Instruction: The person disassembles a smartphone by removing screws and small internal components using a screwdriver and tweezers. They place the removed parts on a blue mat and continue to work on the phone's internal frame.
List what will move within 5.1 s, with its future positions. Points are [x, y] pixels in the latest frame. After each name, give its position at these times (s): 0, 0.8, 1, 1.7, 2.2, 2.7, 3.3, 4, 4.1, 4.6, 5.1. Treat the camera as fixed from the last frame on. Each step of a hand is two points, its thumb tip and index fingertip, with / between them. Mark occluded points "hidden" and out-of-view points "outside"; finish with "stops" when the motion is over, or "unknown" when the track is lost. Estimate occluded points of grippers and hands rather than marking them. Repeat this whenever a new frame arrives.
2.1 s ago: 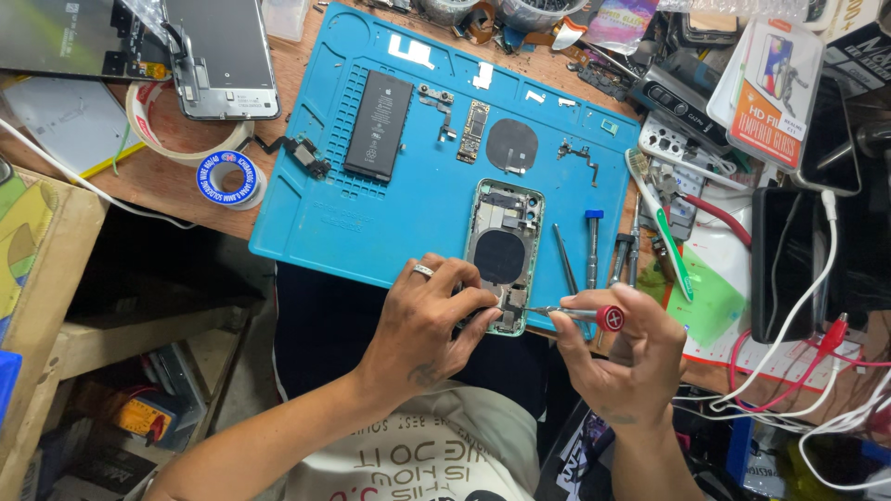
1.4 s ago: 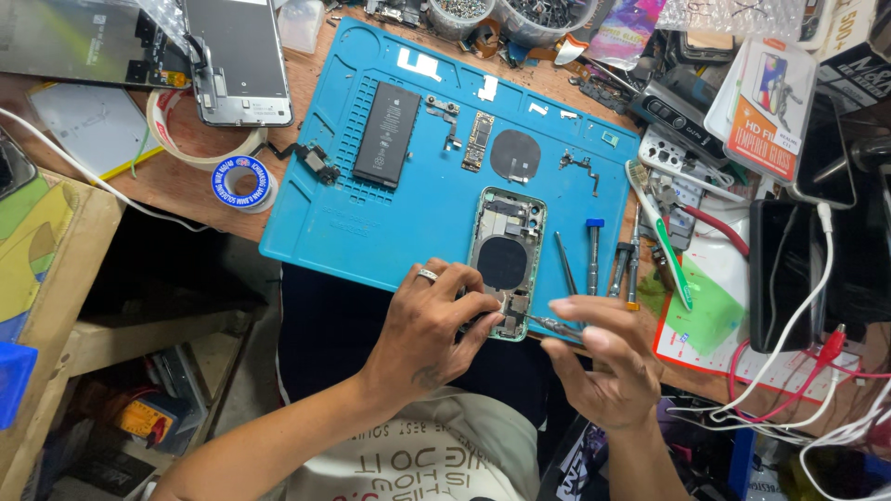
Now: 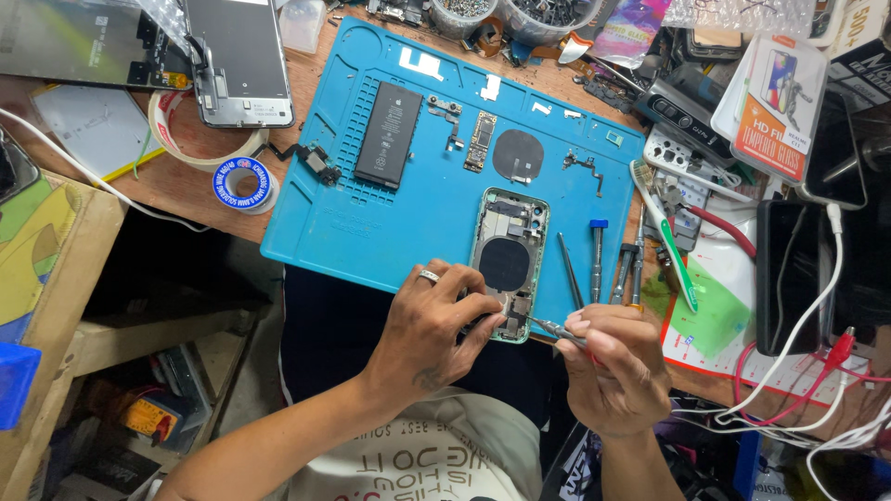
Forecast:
red-capped screwdriver: [565, 334] [564, 334] [566, 333] [572, 326] [595, 321] [624, 328] [729, 315] [756, 298] [753, 300] [744, 296] [659, 312]
left hand: [498, 320]/[492, 312] [499, 321]/[492, 312] [499, 321]/[491, 314] [500, 320]/[490, 313] [501, 317]/[492, 310] [547, 328]/[541, 307] [611, 252]/[602, 250] [623, 188]/[621, 196] [627, 189]/[625, 195] [611, 173]/[617, 172] [599, 181]/[608, 185]
right hand: [560, 337]/[594, 330] [548, 342]/[589, 330] [564, 334]/[606, 317] [563, 334]/[613, 310] [592, 326]/[647, 295] [623, 336]/[701, 311] [734, 317]/[827, 312] [747, 296]/[823, 287] [743, 297]/[818, 287] [716, 298]/[775, 276] [630, 296]/[641, 268]

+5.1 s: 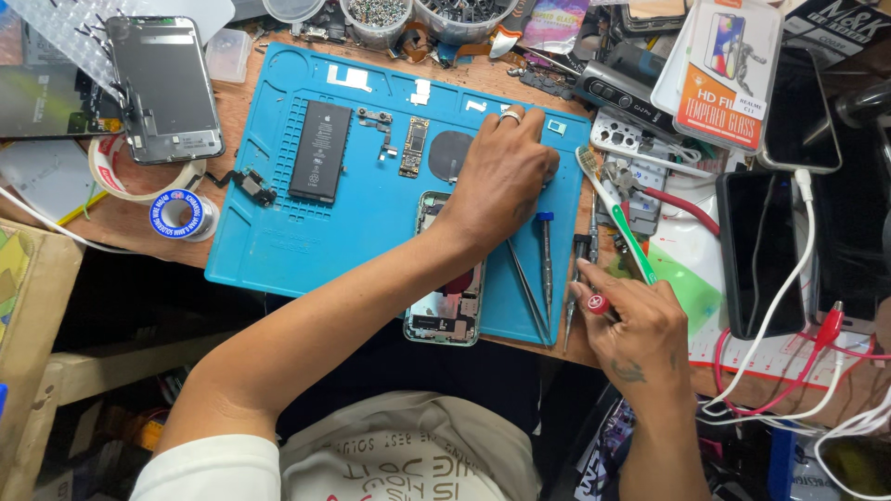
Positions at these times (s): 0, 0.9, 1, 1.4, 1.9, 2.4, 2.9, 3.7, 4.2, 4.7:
red-capped screwdriver: [601, 306] [610, 309] [609, 310] [592, 335] [526, 334] [515, 340] stops
left hand: [533, 174]/[544, 177] [545, 177]/[555, 177] [541, 160]/[553, 165] [476, 242]/[482, 238] [458, 320]/[456, 305] [463, 317]/[459, 300] [463, 309]/[458, 302] [462, 311]/[454, 302] [466, 308]/[460, 294] [467, 315]/[467, 287]
right hand: [571, 291]/[580, 261] [578, 293]/[595, 270] [579, 293]/[596, 270] [557, 318]/[564, 296] [493, 323]/[496, 302] [475, 345]/[488, 316] stops

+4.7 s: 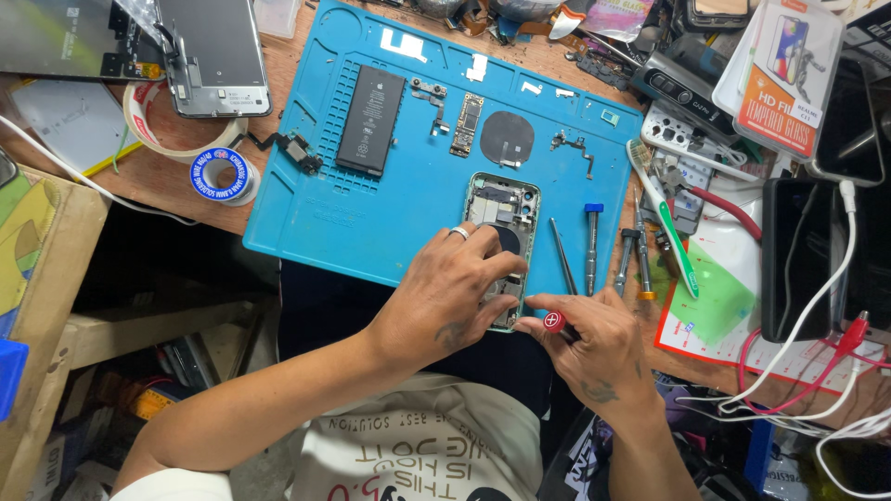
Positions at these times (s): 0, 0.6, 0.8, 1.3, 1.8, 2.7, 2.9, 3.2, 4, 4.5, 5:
red-capped screwdriver: [561, 326] [557, 316] [553, 313] [549, 299] [544, 289] [538, 287] [552, 290] [546, 314] [549, 299] [579, 303] [566, 326]
left hand: [515, 303]/[515, 275] [512, 296]/[504, 289] [507, 300]/[503, 289] [501, 294]/[500, 285] [500, 295]/[499, 283] [496, 287]/[498, 276] [496, 285]/[496, 273] [499, 282]/[497, 272] [430, 415]/[420, 421] [499, 305]/[509, 299] [506, 304]/[504, 297]
right hand: [516, 330]/[534, 302] [516, 312]/[529, 282] [511, 316]/[524, 275] [526, 299]/[518, 275] [535, 308]/[523, 281] [532, 304]/[523, 278] [526, 295]/[529, 280] [509, 320]/[512, 285] [509, 311]/[523, 293] [543, 297]/[551, 277] [524, 331]/[539, 298]

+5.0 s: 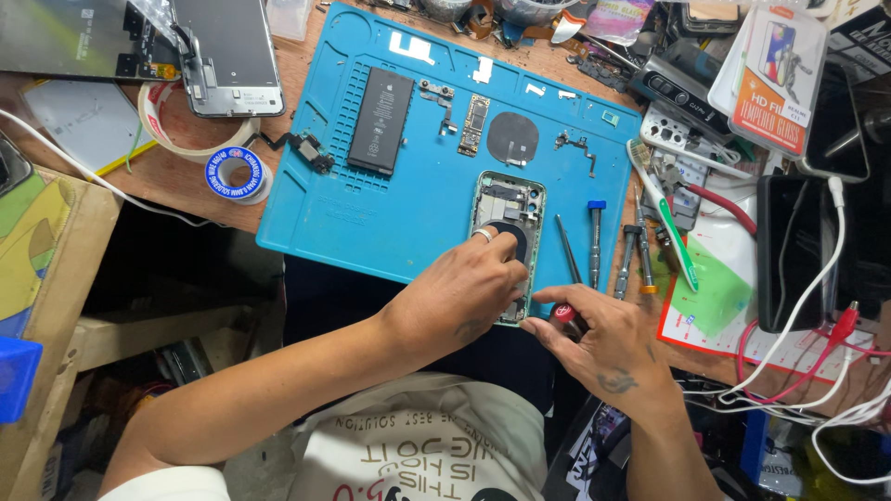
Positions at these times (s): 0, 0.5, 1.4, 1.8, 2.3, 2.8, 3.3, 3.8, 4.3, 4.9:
red-capped screwdriver: [569, 320] [632, 309] [601, 299] [647, 296] [563, 305] [560, 299] [563, 298] [567, 299] [594, 292] [654, 179]
small square metal part: hidden hidden hidden hidden hidden hidden hidden [521, 292] [545, 280] [612, 180]
left hand: [512, 300]/[510, 293] [497, 298]/[508, 288] [486, 296]/[515, 279] [486, 297]/[513, 280] [495, 298]/[510, 281] [501, 293]/[514, 275] [505, 290]/[511, 273] [503, 289]/[514, 270] [500, 276]/[510, 266] [503, 274]/[512, 266]
right hand: [529, 326]/[542, 294] [623, 291]/[613, 289] [623, 302]/[637, 293] [619, 280]/[623, 276] [529, 290]/[537, 280] [527, 286]/[537, 280] [529, 289]/[539, 283] [531, 291]/[542, 288] [561, 284]/[566, 285] [626, 180]/[635, 179]

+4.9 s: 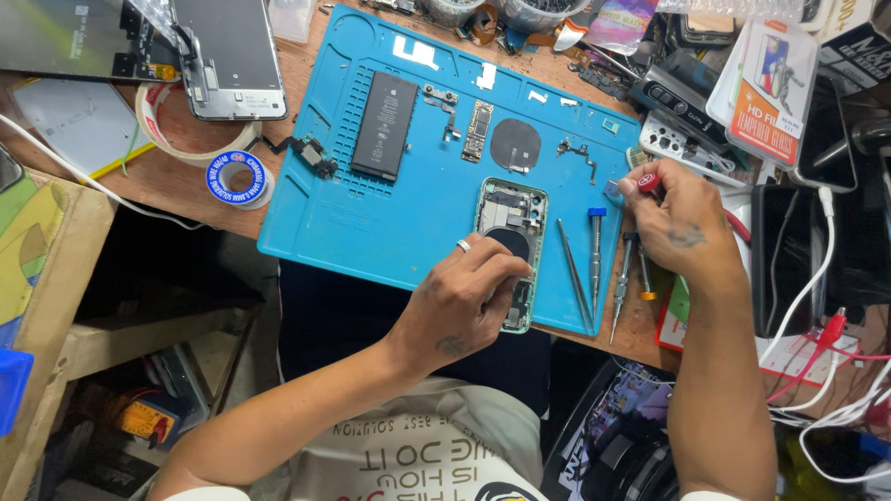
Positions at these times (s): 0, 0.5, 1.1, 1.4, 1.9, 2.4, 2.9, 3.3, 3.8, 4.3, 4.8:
red-capped screwdriver: [651, 186] [644, 188] [608, 270] [634, 270] [634, 293] [680, 254] [778, 252] [839, 180] [798, 198] [649, 302] [682, 263]
blue-capped screwdriver: [596, 259] [596, 259] [596, 259] [603, 256] [628, 268] stops
green and white toothbrush: [636, 157] [636, 157] [636, 157] [636, 157] [636, 157] [664, 222] [755, 207] [828, 170] [797, 183] stops
left hand: [510, 282]/[520, 273] [507, 280]/[517, 272] [505, 281]/[517, 270] [506, 281]/[517, 273] [505, 282]/[517, 272] [506, 282]/[517, 272] [501, 281]/[513, 270] [500, 282]/[512, 271] [497, 282]/[508, 271] [494, 298]/[502, 287] [503, 340]/[493, 293]
right hand: [624, 188]/[633, 187] [614, 187]/[620, 186] [572, 259]/[604, 238] [592, 255]/[634, 246] [614, 273]/[638, 264] [664, 240]/[684, 233] [753, 242]/[768, 249] [825, 185]/[834, 189] [755, 186]/[774, 199] [618, 282]/[633, 266] [677, 268]/[694, 248]

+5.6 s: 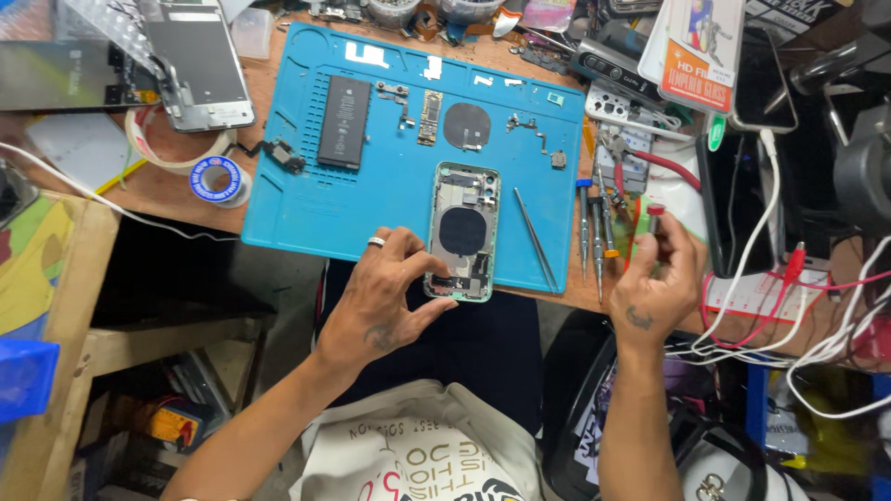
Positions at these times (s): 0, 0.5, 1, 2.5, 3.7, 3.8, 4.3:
red-capped screwdriver: [654, 223] [543, 241] [624, 247] [582, 245] [570, 249] [572, 249] [564, 244]
blue-capped screwdriver: [585, 224] [585, 224] [589, 212] [601, 215] stops
dark metal tweezers: [536, 239] [522, 221] [605, 222] [615, 220] stops
black-capped screwdriver: [597, 244] [597, 244] [604, 215] [620, 218] stops
orange-capped screwdriver: [607, 217] [607, 217] [616, 211] [628, 216] stops
left hand: [452, 308]/[441, 275] [449, 309]/[431, 273] [448, 311]/[434, 273] [398, 275]/[372, 251] [398, 284]/[376, 264] [404, 290]/[384, 270] [470, 315]/[452, 276]
right hand: [650, 234]/[666, 210] [526, 240]/[545, 243] [603, 250]/[618, 259] [556, 249]/[615, 207] [541, 254]/[587, 222] [541, 256]/[590, 222] [542, 254]/[597, 219]

